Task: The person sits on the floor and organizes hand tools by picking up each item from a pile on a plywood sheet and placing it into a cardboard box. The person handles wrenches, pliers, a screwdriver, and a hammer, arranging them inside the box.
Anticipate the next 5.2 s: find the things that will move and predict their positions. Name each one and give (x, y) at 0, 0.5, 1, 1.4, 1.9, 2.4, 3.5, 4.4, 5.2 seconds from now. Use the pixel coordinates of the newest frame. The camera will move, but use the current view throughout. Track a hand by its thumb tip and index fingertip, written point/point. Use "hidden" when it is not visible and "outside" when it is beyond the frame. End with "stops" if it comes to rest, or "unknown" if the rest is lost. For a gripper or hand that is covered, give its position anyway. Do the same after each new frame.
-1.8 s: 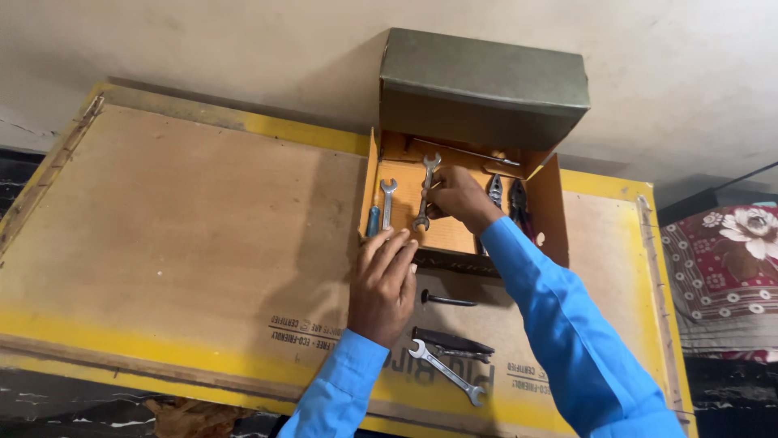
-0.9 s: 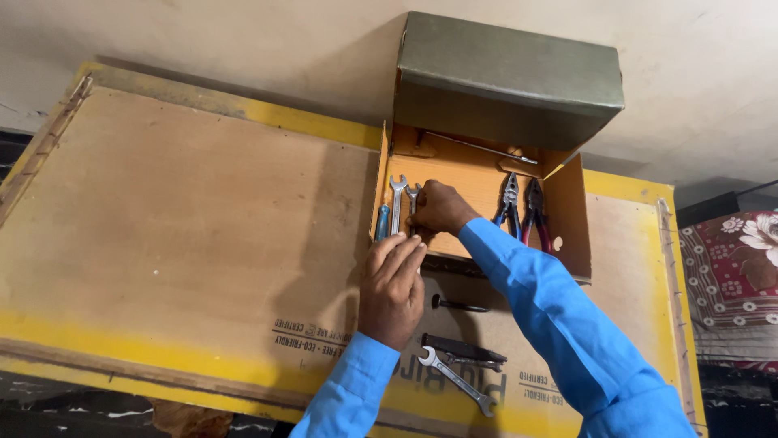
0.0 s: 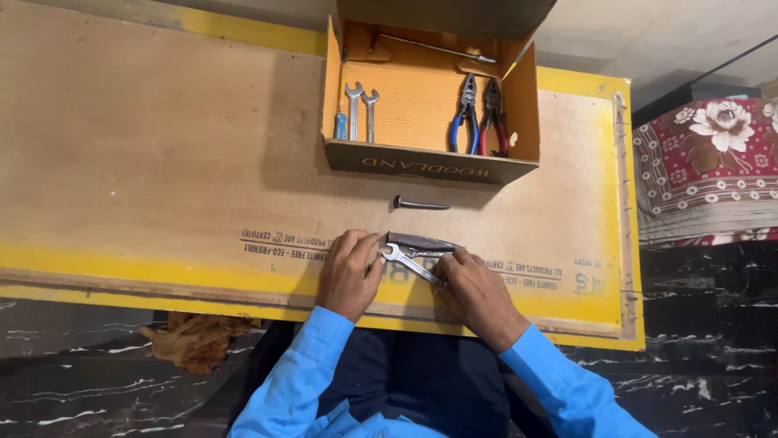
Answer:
large shiny silver wrench: (415, 266) (414, 269) (418, 272) (433, 268) (437, 258) (451, 263) (470, 174) (395, 127) (392, 123)
left hand: (379, 261)/(376, 236) (382, 265)/(379, 240) (395, 273)/(394, 243) (410, 267)/(414, 246) (424, 271)/(420, 261) (438, 275)/(452, 282) (427, 247)/(439, 244) (386, 177)/(381, 141) (379, 202)/(384, 176)
right hand: (440, 289)/(442, 275) (443, 290)/(445, 276) (434, 295)/(440, 289) (447, 286)/(439, 271) (489, 233)/(457, 249) (461, 255)/(445, 250) (470, 168)/(463, 161) (396, 127)/(402, 115) (445, 149)/(447, 141)

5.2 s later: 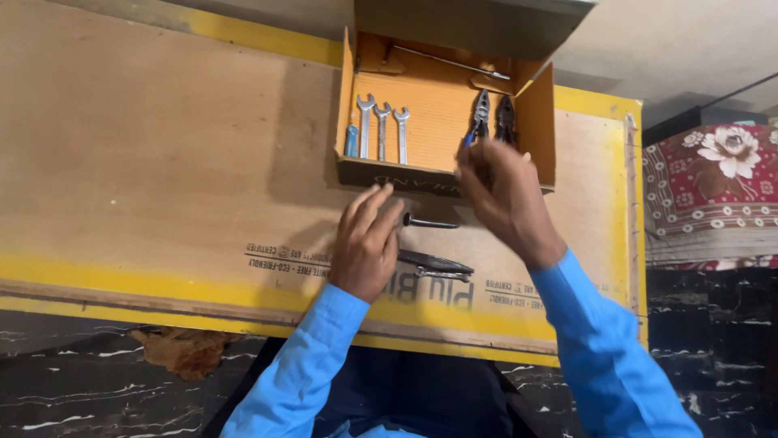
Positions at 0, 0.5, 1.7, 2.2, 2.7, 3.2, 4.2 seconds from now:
small silver wrench: (442, 275) (436, 278) (452, 290) (480, 274) (467, 279) (495, 232) (422, 148)
left hand: (391, 225)/(398, 199) (404, 267)/(413, 251) (405, 258)/(409, 239) (456, 301)/(462, 272) (450, 290)/(454, 275) (460, 263)/(467, 257) (416, 196)/(426, 172)
right hand: (462, 176)/(464, 167) (452, 281)/(454, 264) (473, 302)/(475, 282) (497, 283)/(493, 277) (484, 274)/(476, 280) (489, 233)/(476, 231) (421, 144)/(426, 136)

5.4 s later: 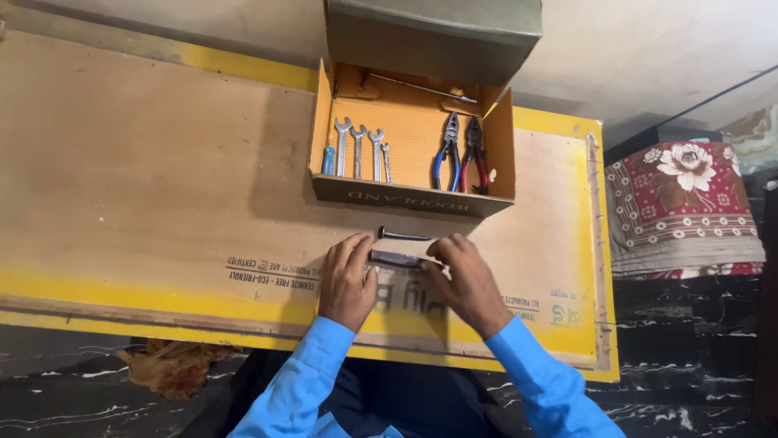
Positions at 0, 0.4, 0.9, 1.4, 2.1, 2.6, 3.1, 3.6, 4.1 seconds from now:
dark steel chisel: (399, 259) (396, 262) (412, 277) (417, 273) (440, 168) (412, 150) (404, 161) (406, 155) (406, 155)
left hand: (373, 270)/(370, 236) (373, 271)/(370, 240) (405, 288)/(402, 259) (407, 292)/(408, 261) (401, 236)/(401, 213) (386, 208)/(385, 176) (384, 204)/(383, 174) (378, 217)/(366, 180) (379, 260)/(345, 208)
right hand: (427, 262)/(434, 253) (407, 275)/(410, 259) (413, 281)/(419, 261) (409, 286)/(422, 270) (433, 166)/(433, 159) (406, 146)/(418, 150) (398, 160)/(411, 160) (423, 151)/(431, 146) (408, 258)/(412, 239)

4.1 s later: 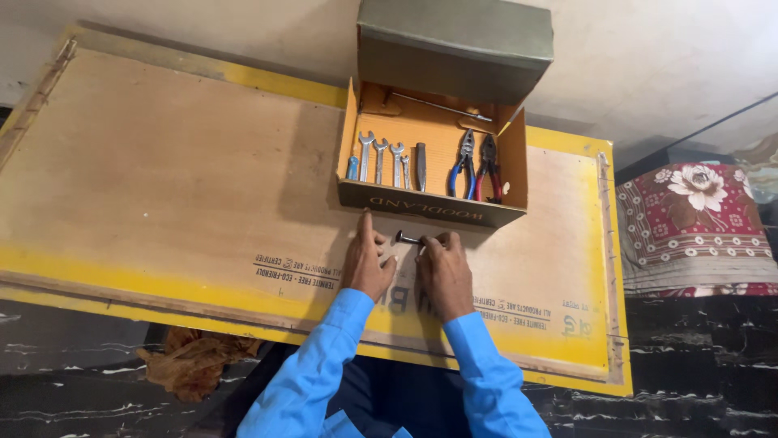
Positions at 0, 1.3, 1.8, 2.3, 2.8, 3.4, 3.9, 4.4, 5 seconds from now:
large black flat-headed nail: (415, 241) (453, 233) (449, 160) (438, 168) (434, 170) (441, 169) stops
left hand: (394, 258)/(364, 208) (425, 257)/(427, 249) (426, 201)/(428, 177) (425, 201)/(427, 175) (431, 207)/(426, 176) (444, 203)/(443, 180) (543, 378)/(587, 408) (522, 358)/(563, 360) (432, 201)/(459, 191)
right hand: (422, 255)/(426, 239) (444, 237)/(449, 229) (446, 157)/(456, 149) (432, 162)/(442, 170) (434, 168)/(443, 168) (455, 167)/(470, 175) (463, 168)/(464, 182) stops

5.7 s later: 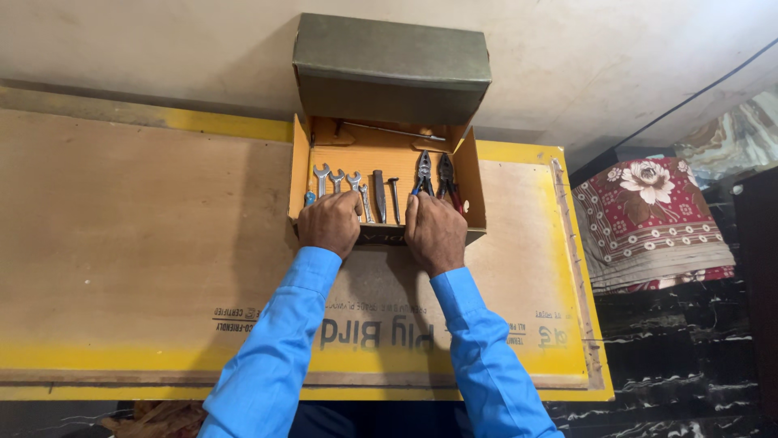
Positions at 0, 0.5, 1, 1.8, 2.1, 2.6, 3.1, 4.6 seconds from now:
small silver wrench: (367, 203) (367, 203) (367, 203) hidden hidden (352, 189) (401, 216) (377, 264)
left hand: (347, 204)/(353, 209) (322, 191)/(323, 157) (323, 185)/(301, 143) (316, 186)/(296, 147) (316, 185)/(298, 144) (319, 182)/(304, 143) (324, 188)/(327, 159) (337, 195)/(342, 198)
right hand: (414, 196)/(417, 209) (418, 200)/(420, 198) (375, 198)/(376, 189) (360, 193)/(365, 188) (360, 195)/(366, 190) (345, 185)/(362, 184) (405, 207)/(404, 210) (386, 263)/(384, 256)

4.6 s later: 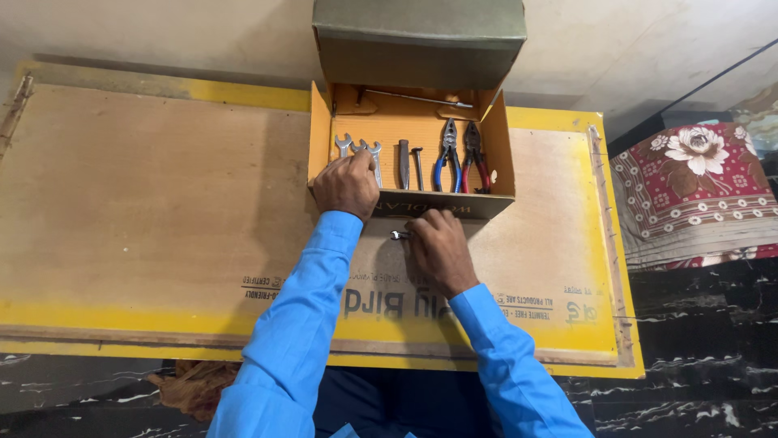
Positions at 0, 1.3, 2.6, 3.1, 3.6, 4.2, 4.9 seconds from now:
dark steel chisel: (404, 165) (404, 165) hidden hidden (406, 148) (416, 259) (412, 244)
left hand: (364, 165)/(369, 168) (357, 202)/(303, 183) (374, 209)/(305, 187) (373, 210)/(304, 187) (373, 211)/(306, 186) (373, 211)/(307, 188) (382, 218)/(303, 190)
right hand: (414, 235)/(412, 228) (441, 195)/(440, 191) (385, 174)/(392, 167) (398, 160)/(409, 151) (400, 141)/(419, 124) (421, 269)/(420, 251) (429, 254)/(422, 235)

